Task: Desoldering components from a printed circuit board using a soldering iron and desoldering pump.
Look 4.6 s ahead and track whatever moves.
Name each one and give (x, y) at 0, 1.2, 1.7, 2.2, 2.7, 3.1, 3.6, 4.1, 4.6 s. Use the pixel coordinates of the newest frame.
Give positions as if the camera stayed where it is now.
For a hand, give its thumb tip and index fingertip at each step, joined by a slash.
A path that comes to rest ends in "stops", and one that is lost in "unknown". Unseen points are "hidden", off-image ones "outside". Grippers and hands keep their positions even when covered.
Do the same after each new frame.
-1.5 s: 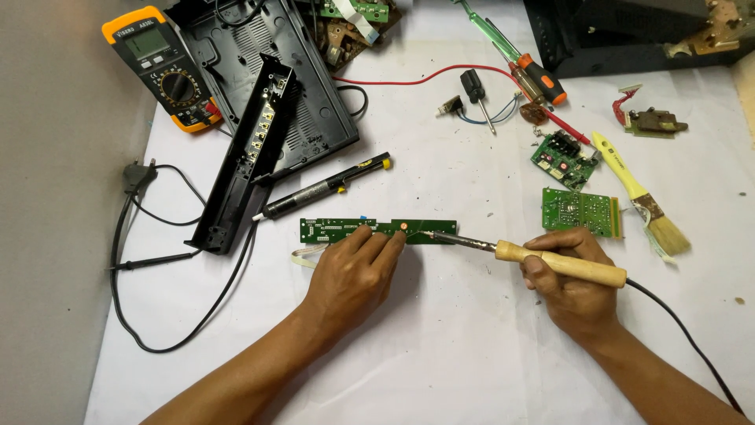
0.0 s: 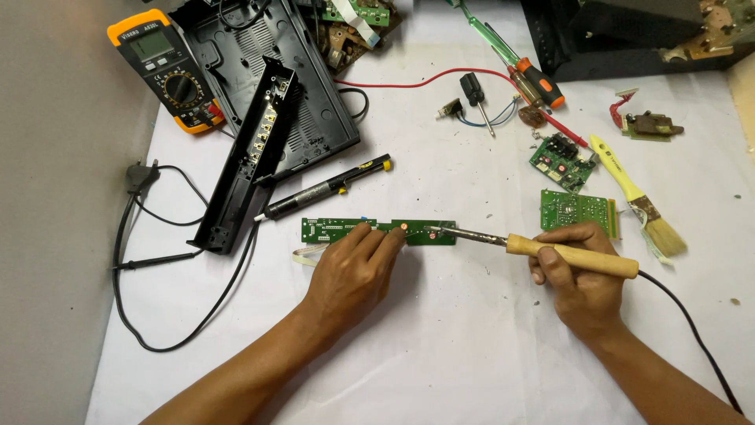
soldering iron with wooden handle: (534, 248) (539, 240) (533, 244) (531, 244) (529, 250) (527, 255) (523, 255) stops
small blue spool of solder wire: (363, 221) (346, 235) hidden hidden hidden hidden hidden hidden hidden
left hand: (393, 236)/(396, 239) (381, 230)/(383, 221) (383, 234)/(380, 241) (379, 244)/(391, 230) (378, 242)/(388, 237) (378, 241)/(383, 245) (380, 240)/(384, 249) stops
right hand: (545, 248)/(547, 243) (556, 239)/(556, 238) (548, 245)/(548, 241) (545, 247)/(548, 239) (539, 253)/(543, 245) (533, 257)/(541, 249) (529, 260)/(536, 250) stops

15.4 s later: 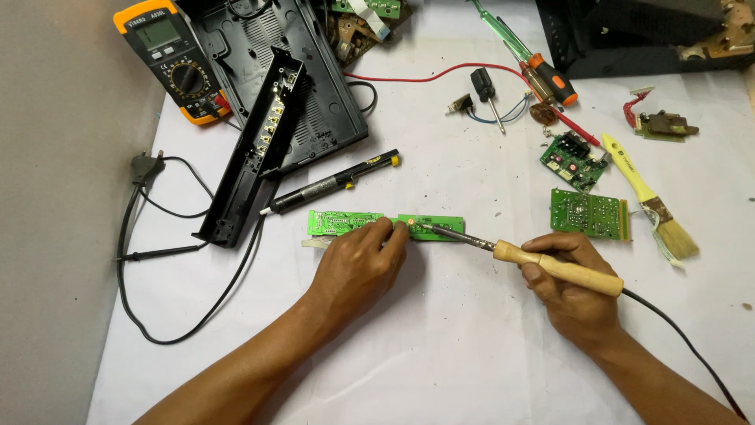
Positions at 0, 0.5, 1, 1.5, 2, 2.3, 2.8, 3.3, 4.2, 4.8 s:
soldering iron with wooden handle: (521, 256) (526, 254) (529, 252) (529, 253) (529, 253) (533, 247) (533, 220) (578, 225) (526, 256) (512, 261)
left hand: (394, 230)/(392, 241) (391, 234)/(398, 231) (382, 224)/(372, 235) (373, 233)/(371, 233) (384, 220)/(386, 218) (381, 226)/(387, 223) (374, 226)/(365, 236) (371, 231)/(374, 235) (374, 239)/(375, 245) (373, 241)/(378, 244)
right hand: (529, 264)/(534, 249) (534, 262)/(539, 247) (539, 259)/(542, 244) (538, 259)/(541, 244) (538, 261)/(542, 245) (545, 253)/(545, 241) (551, 220)/(552, 217) (604, 224)/(610, 228) (532, 254)/(553, 254) (516, 268)/(534, 261)

